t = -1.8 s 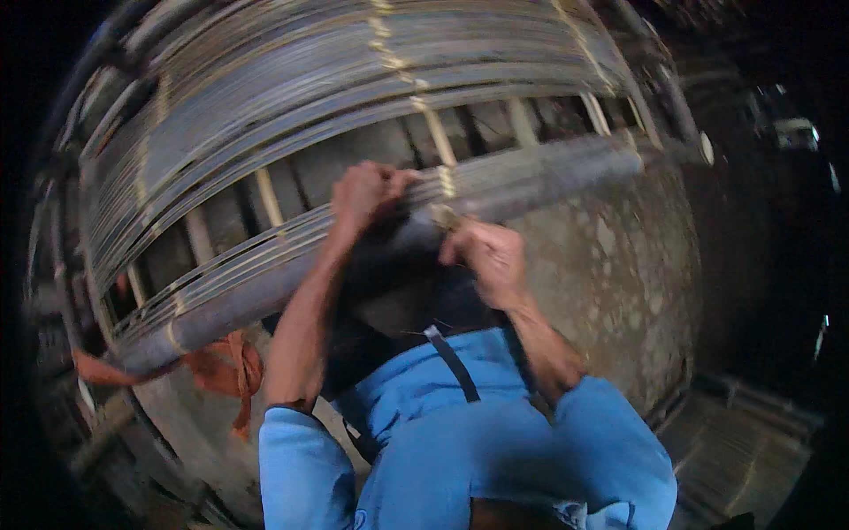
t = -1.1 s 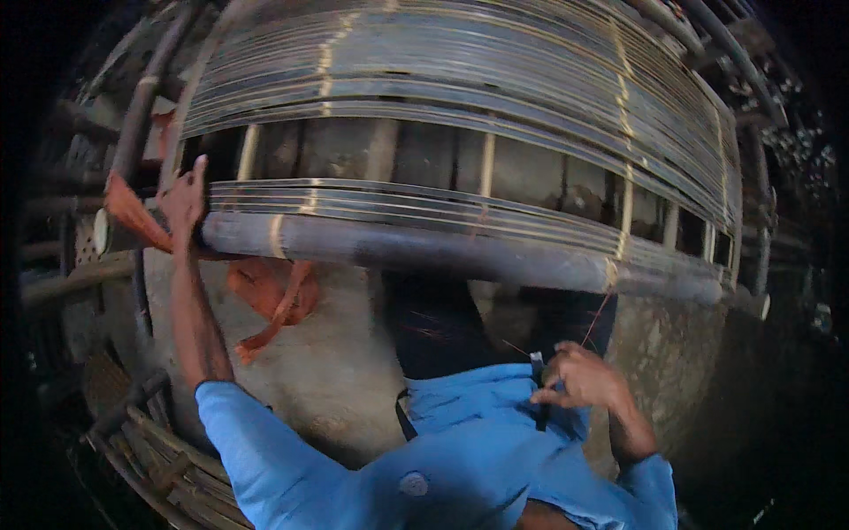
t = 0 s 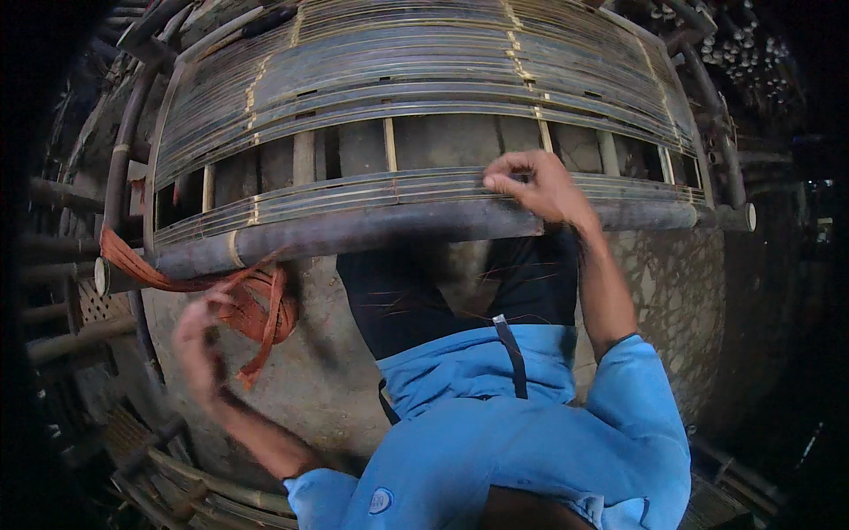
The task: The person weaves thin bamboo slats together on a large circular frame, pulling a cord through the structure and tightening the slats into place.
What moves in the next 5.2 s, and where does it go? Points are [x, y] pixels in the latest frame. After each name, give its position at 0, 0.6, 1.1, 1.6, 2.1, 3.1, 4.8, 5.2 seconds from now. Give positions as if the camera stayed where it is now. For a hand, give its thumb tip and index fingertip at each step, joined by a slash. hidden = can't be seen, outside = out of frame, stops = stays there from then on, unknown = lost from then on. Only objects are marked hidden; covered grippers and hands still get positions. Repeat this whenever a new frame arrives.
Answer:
thin orange cord: [272, 258] [369, 203] [393, 175] [298, 208] [377, 197] [350, 292] [383, 195] [383, 195]
thin orange cord: hidden hidden hidden hidden hidden [180, 219] [221, 219] [197, 228]
left hand: [203, 318]/[214, 307] [373, 162]/[367, 156] [385, 163]/[375, 115] [133, 384]/[132, 391] [280, 240]/[260, 248] [288, 403]/[294, 412] [206, 200]/[205, 193] [172, 205]/[170, 186]
right hand: [485, 185]/[487, 178] [396, 164]/[393, 157] [407, 147]/[398, 153] [436, 116]/[435, 117] [430, 150]/[435, 147] [367, 270]/[395, 252] [232, 196]/[237, 185] [209, 179]/[210, 189]

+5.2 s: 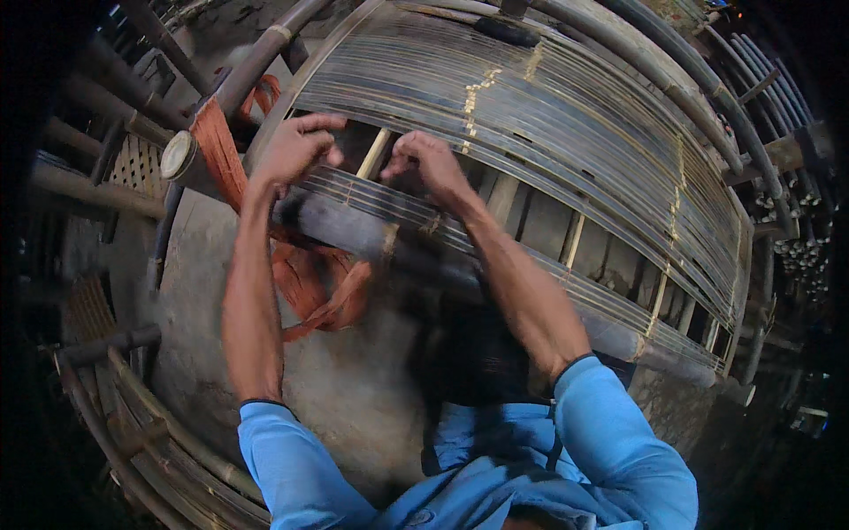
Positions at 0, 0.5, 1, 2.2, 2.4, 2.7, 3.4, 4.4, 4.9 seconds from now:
long thin bamboo slat: [581, 211] [581, 211] [581, 211] [581, 211] [581, 211] [581, 211] [584, 211] [571, 261] [562, 245]
thin orange cord: [352, 183] [321, 179] [300, 241] [332, 221] [335, 220] [359, 202] [354, 188] hidden hidden
left hand: [337, 137]/[340, 114] [266, 206]/[255, 186] [112, 421]/[102, 434] [300, 248]/[286, 236] [307, 247]/[316, 254] [306, 204]/[315, 239] [283, 191]/[265, 182] [350, 167]/[336, 159] [484, 221]/[479, 196]
right hand: [404, 147]/[394, 156] [390, 158]/[392, 159] [411, 163]/[415, 157] [409, 188]/[419, 199] [405, 187]/[412, 199] [410, 191]/[420, 203] [592, 229]/[594, 212] [586, 277]/[586, 262] [675, 293]/[679, 305]

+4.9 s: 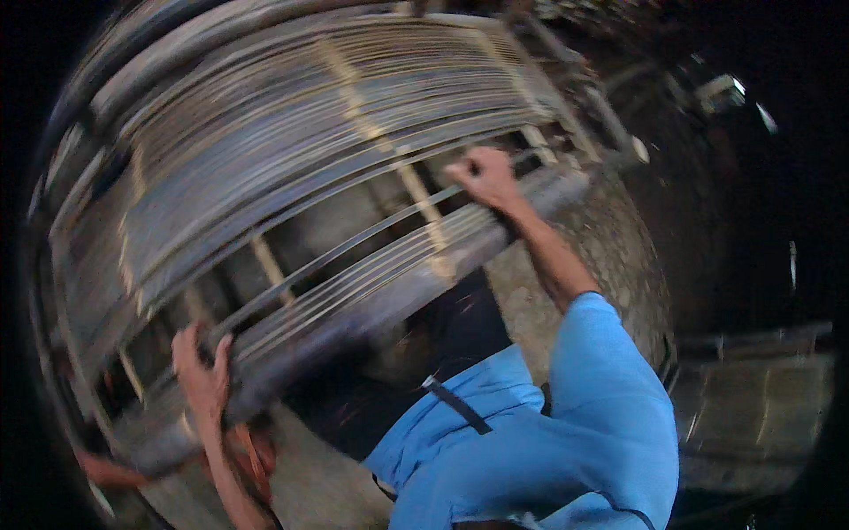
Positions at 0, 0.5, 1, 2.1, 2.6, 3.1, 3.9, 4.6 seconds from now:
thin orange cord: hidden hidden [170, 413] [161, 489] [159, 387] [150, 400] [178, 434] [180, 459]
left hand: [219, 341]/[199, 327] [218, 348]/[202, 342] [173, 446]/[171, 470] unknown
right hand: [448, 172]/[468, 174] [443, 190]/[457, 178] [354, 233]/[359, 226] [204, 332]/[208, 321] [156, 364]/[155, 347] [134, 362]/[136, 368] [163, 360]/[174, 346] [168, 370]/[185, 358]

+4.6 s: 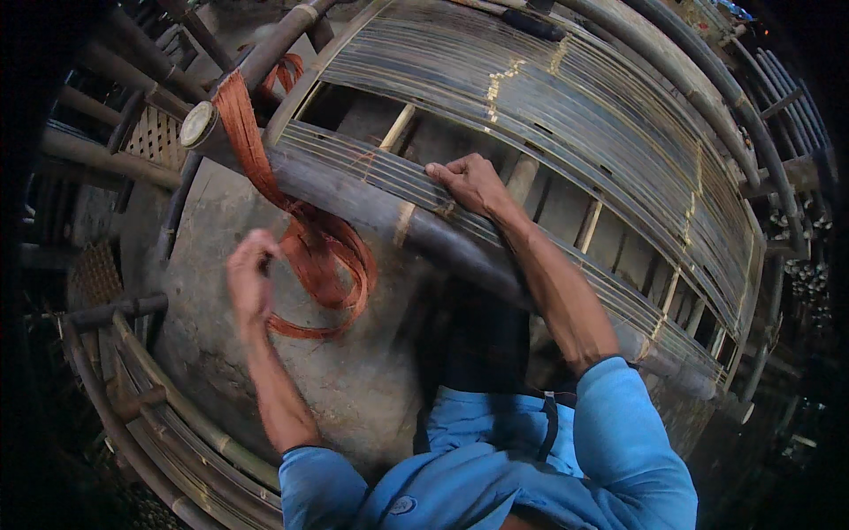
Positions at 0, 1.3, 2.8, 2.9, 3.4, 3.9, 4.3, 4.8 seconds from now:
thin orange cord: hidden [562, 279] [550, 222] [518, 243] [510, 248] [546, 275] [568, 313] [531, 342]
thin orange cord: [325, 212] [437, 176] stops
left hand: [263, 234]/[279, 251] [450, 281]/[457, 282] [431, 221]/[419, 206] [313, 256]/[305, 251] [372, 241]/[346, 238] [515, 273]/[507, 276] [517, 344]/[503, 364] [532, 393]/[505, 405]
right hand: [434, 167]/[444, 179] [616, 278]/[616, 283] [637, 240]/[630, 237] [634, 240]/[627, 238] [605, 266]/[603, 282] [597, 269]/[597, 274] [598, 268]/[600, 276] [523, 330]/[552, 326]

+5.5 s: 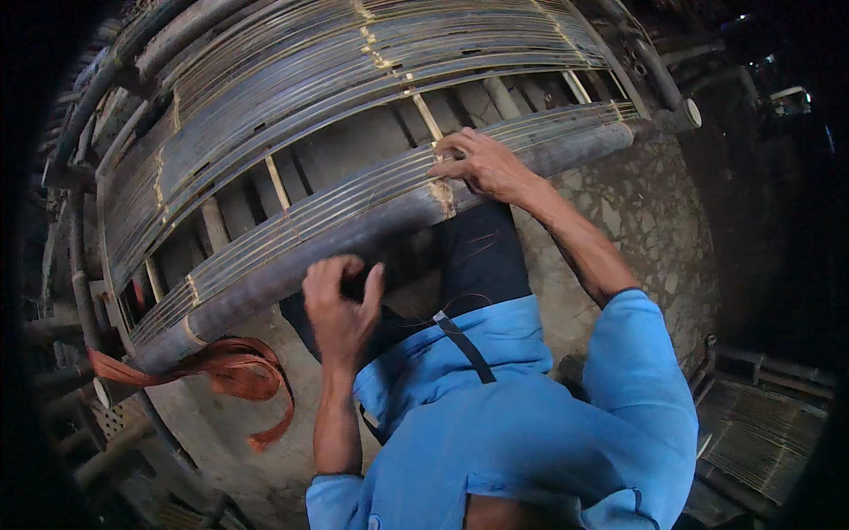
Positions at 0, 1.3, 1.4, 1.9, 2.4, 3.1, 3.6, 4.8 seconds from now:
thin orange cord: [427, 192] [435, 146] [441, 141] [404, 277] [453, 183] [441, 142] [440, 186] hidden
left hand: [374, 269]/[356, 266] [445, 145]/[435, 127] [445, 154]/[439, 136] [95, 385]/[86, 378] [230, 225]/[215, 210] [419, 153]/[399, 167] [417, 154]/[400, 167] [552, 131]/[535, 140]
right hand: [463, 175]/[440, 170] [453, 127]/[451, 121] [471, 129]/[469, 126] [561, 213]/[555, 222] [470, 168]/[488, 153] [494, 109]/[464, 120] [440, 196]/[440, 210] [585, 108]/[584, 112]

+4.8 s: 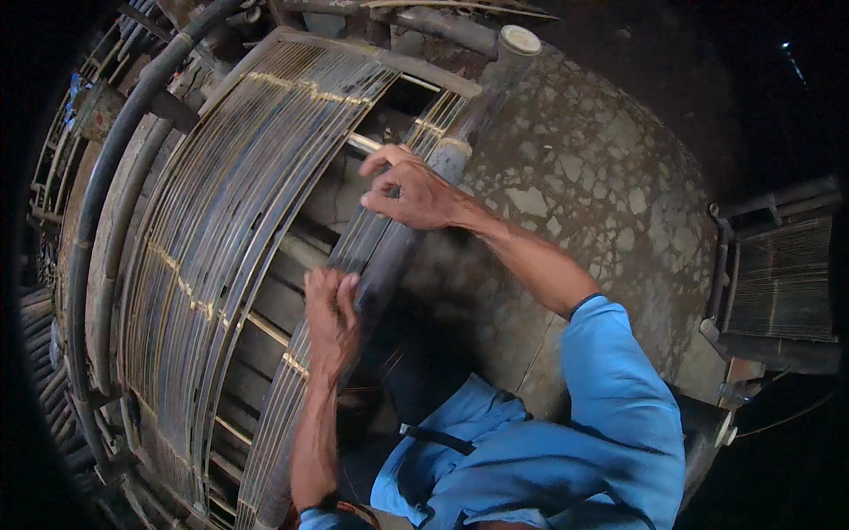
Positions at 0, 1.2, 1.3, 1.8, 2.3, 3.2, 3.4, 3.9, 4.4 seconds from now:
thin orange cord: [391, 188] [407, 174] [407, 169] [393, 144] [340, 150] [406, 171] [393, 172] [413, 195] [249, 383]
left hand: [345, 278]/[341, 295] [378, 162]/[382, 167] [373, 168]/[372, 169] [386, 145]/[369, 106] [279, 209]/[284, 212] [377, 163]/[383, 159] [373, 168]/[378, 166] [411, 231]/[411, 198] [159, 419]/[146, 410]
right hand: [368, 199]/[377, 193] [399, 149]/[391, 152] [400, 147]/[399, 150] [391, 125]/[398, 129] [413, 121]/[411, 114] [398, 155]/[381, 148] [394, 150]/[392, 144] [431, 211]/[435, 204] [512, 243]/[525, 245]

